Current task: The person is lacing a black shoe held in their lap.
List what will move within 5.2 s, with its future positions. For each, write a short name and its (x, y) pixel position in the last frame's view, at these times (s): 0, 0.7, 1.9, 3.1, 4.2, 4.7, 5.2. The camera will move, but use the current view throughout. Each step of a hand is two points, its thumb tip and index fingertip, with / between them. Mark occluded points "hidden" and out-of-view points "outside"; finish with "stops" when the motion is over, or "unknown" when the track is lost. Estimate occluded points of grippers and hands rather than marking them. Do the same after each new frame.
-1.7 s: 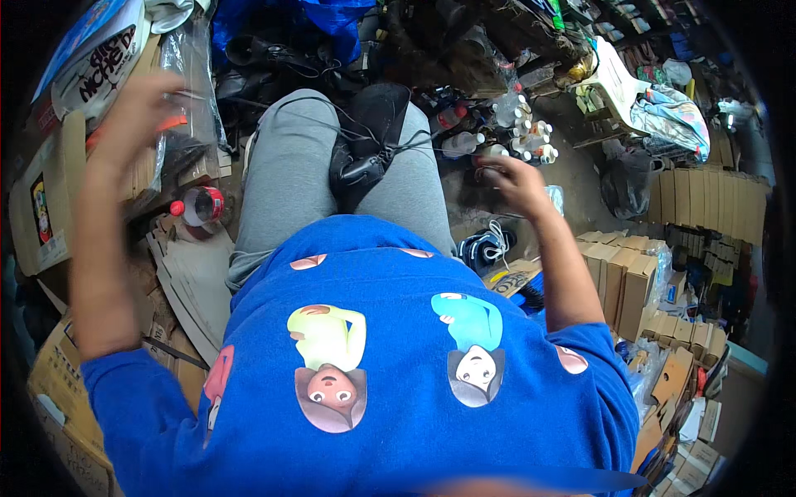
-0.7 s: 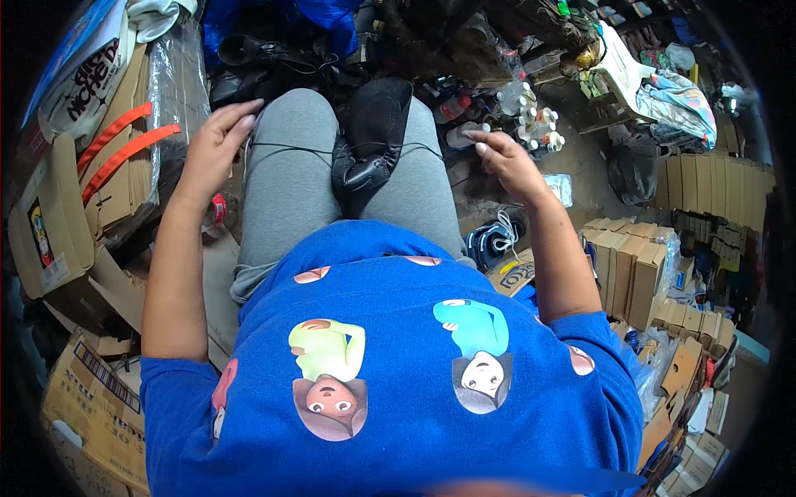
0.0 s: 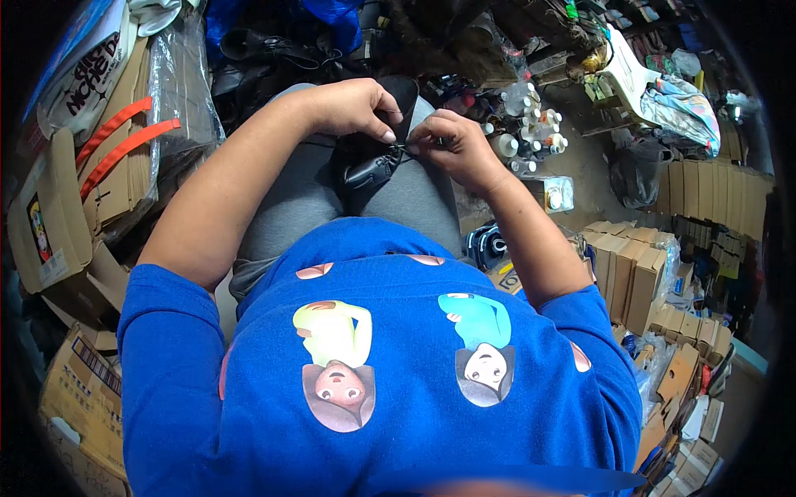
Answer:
black shoelace: (397, 149) (392, 149) (397, 146) (409, 162) (403, 150) (406, 146) (395, 148)
left hand: (386, 144)/(392, 128) (372, 147)/(392, 132) (286, 42)/(272, 74) (407, 139)/(409, 94) (391, 127)/(409, 116) (386, 134)/(410, 114) (337, 141)/(351, 134)
right hand: (416, 151)/(410, 140) (411, 155)/(407, 151) (495, 122)/(485, 157) (425, 178)/(445, 184) (431, 155)/(415, 143) (428, 151)/(410, 138) (422, 169)/(404, 146)

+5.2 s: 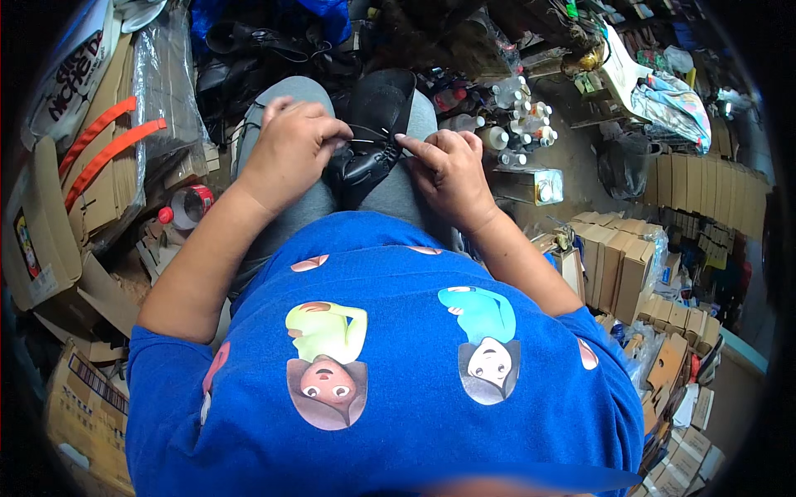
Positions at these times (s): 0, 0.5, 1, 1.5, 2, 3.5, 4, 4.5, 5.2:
left hand: (330, 140)/(344, 132) (352, 136)/(368, 130) (356, 135)/(371, 128) (357, 141)/(364, 131) (370, 142)/(360, 132) (299, 133)/(308, 127) (359, 175)/(353, 175) (59, 113)/(63, 82) (318, 126)/(315, 116)
right hand: (417, 167)/(399, 144) (427, 147)/(402, 135) (421, 147)/(400, 134) (411, 152)/(401, 132) (396, 139)/(402, 136) (436, 142)/(429, 136) (402, 121)/(395, 128) (562, 197)/(565, 180) (421, 145)/(431, 152)

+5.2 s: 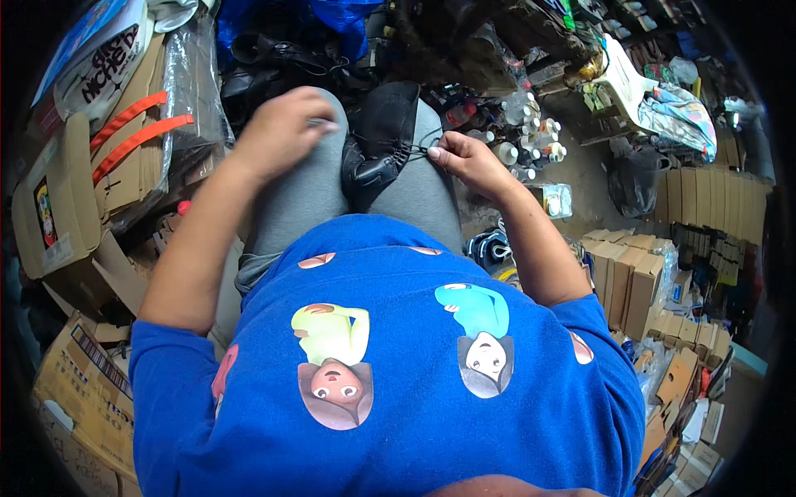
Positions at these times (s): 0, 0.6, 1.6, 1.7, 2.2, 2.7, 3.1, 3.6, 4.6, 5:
black shoe: (379, 139) (379, 139) (377, 147) (378, 147) (376, 150) (385, 143) (385, 137) (377, 133) (381, 157) (378, 142)
left hand: (332, 129)/(330, 121) (293, 104)/(298, 79) (387, 143)/(401, 132) (383, 145)/(403, 138) (377, 146)/(407, 141) (382, 121)/(386, 95) (356, 133)/(357, 123) (309, 52)/(305, 76) (410, 135)/(407, 93) (397, 121)/(409, 94)
right hand: (428, 151)/(438, 160) (475, 141)/(466, 133) (419, 155)/(413, 145) (419, 157)/(412, 146) (423, 151)/(414, 149) (410, 137)/(411, 137) (456, 114)/(450, 120) (492, 122)/(488, 155) (436, 172)/(452, 176) (438, 155)/(426, 143)

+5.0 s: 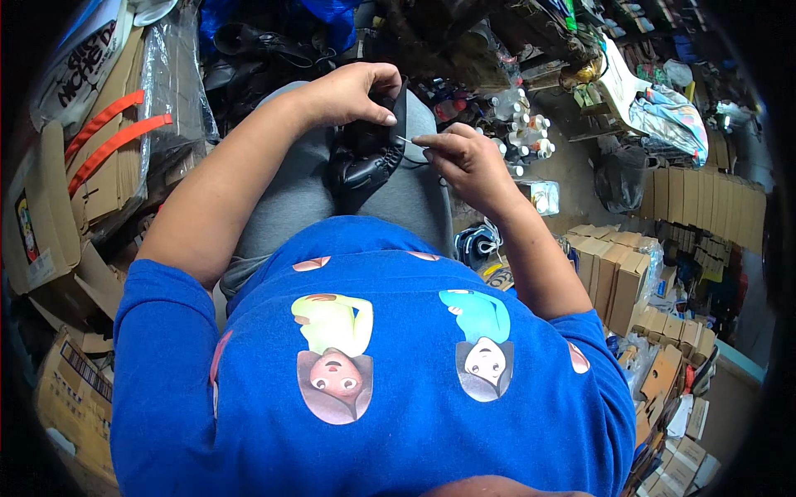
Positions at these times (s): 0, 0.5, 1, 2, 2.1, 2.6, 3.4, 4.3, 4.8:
left hand: (387, 119)/(400, 91) (379, 124)/(402, 115) (390, 120)/(408, 114) (337, 137)/(353, 126) (337, 144)/(344, 139) (349, 137)/(366, 133) (357, 133)/(371, 130) (363, 139)/(371, 130) (359, 140)/(367, 125)
right hand: (430, 157)/(418, 144) (430, 154)/(418, 143) (422, 155)/(408, 141) (418, 167)/(400, 145) (417, 168)/(398, 146) (427, 146)/(402, 137) (421, 149)/(401, 138) (409, 146)/(400, 131) (410, 158)/(399, 135)

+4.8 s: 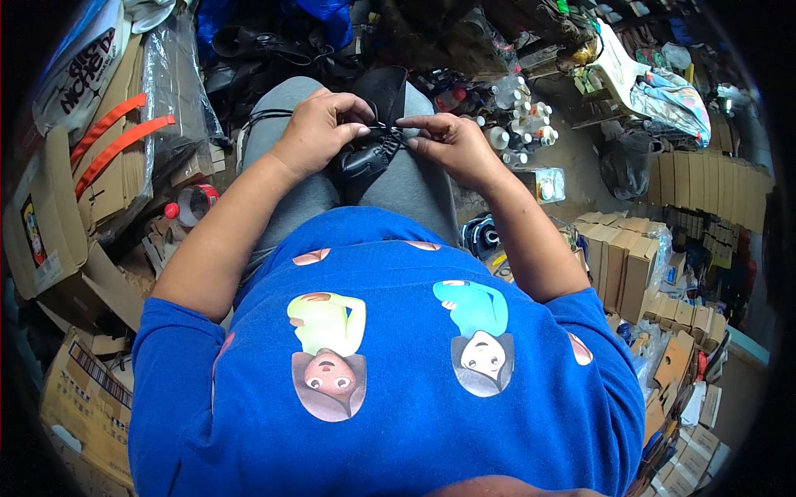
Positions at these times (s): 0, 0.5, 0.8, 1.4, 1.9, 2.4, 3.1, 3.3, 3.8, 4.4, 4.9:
left hand: (361, 130)/(368, 116) (362, 130)/(366, 121) (370, 127)/(370, 118) (356, 133)/(348, 128) (368, 128)/(368, 124) (355, 132)/(360, 126) (373, 166)/(357, 172) (112, 86)/(115, 69) (335, 144)/(353, 102) (301, 103)/(303, 69) (387, 126)/(381, 110)
right hand: (412, 147)/(400, 125) (412, 145)/(402, 124) (406, 138)/(400, 122) (411, 132)/(421, 131) (451, 129)/(453, 132) (414, 134)/(403, 131) (409, 115)/(402, 123) (546, 141)/(545, 131) (431, 156)/(419, 123) (459, 120)/(446, 103) (421, 124)/(413, 118)

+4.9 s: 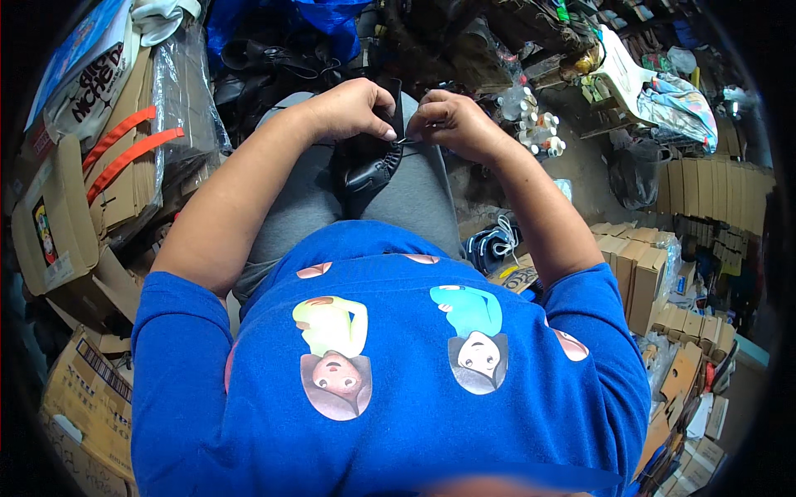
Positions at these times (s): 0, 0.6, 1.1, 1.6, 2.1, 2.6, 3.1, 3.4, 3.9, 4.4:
black shoe: (371, 147) (369, 151) (370, 152) (372, 143) (375, 141) (372, 141) (396, 144) (384, 144) (379, 149) (377, 152)
black shoelace: (398, 145) (394, 148) (391, 141) (393, 157) (396, 151) (396, 152) (403, 153) (404, 147) (409, 161) (408, 163)
left hand: (389, 140)/(383, 124) (377, 144)/(396, 134) (371, 129)/(391, 119) (330, 162)/(349, 109) (315, 71)/(302, 111) (232, 84)/(239, 95) (364, 181)/(374, 151) (369, 189)/(373, 162) (399, 137)/(406, 108) (412, 134)/(400, 116)
right hand: (422, 137)/(414, 131) (417, 153)/(406, 144) (408, 147)/(409, 146) (410, 164)/(417, 147) (480, 103)/(473, 125) (491, 178)/(491, 152) (414, 121)/(434, 115) (410, 120)/(417, 122) (473, 139)/(471, 134) (424, 179)/(440, 186)

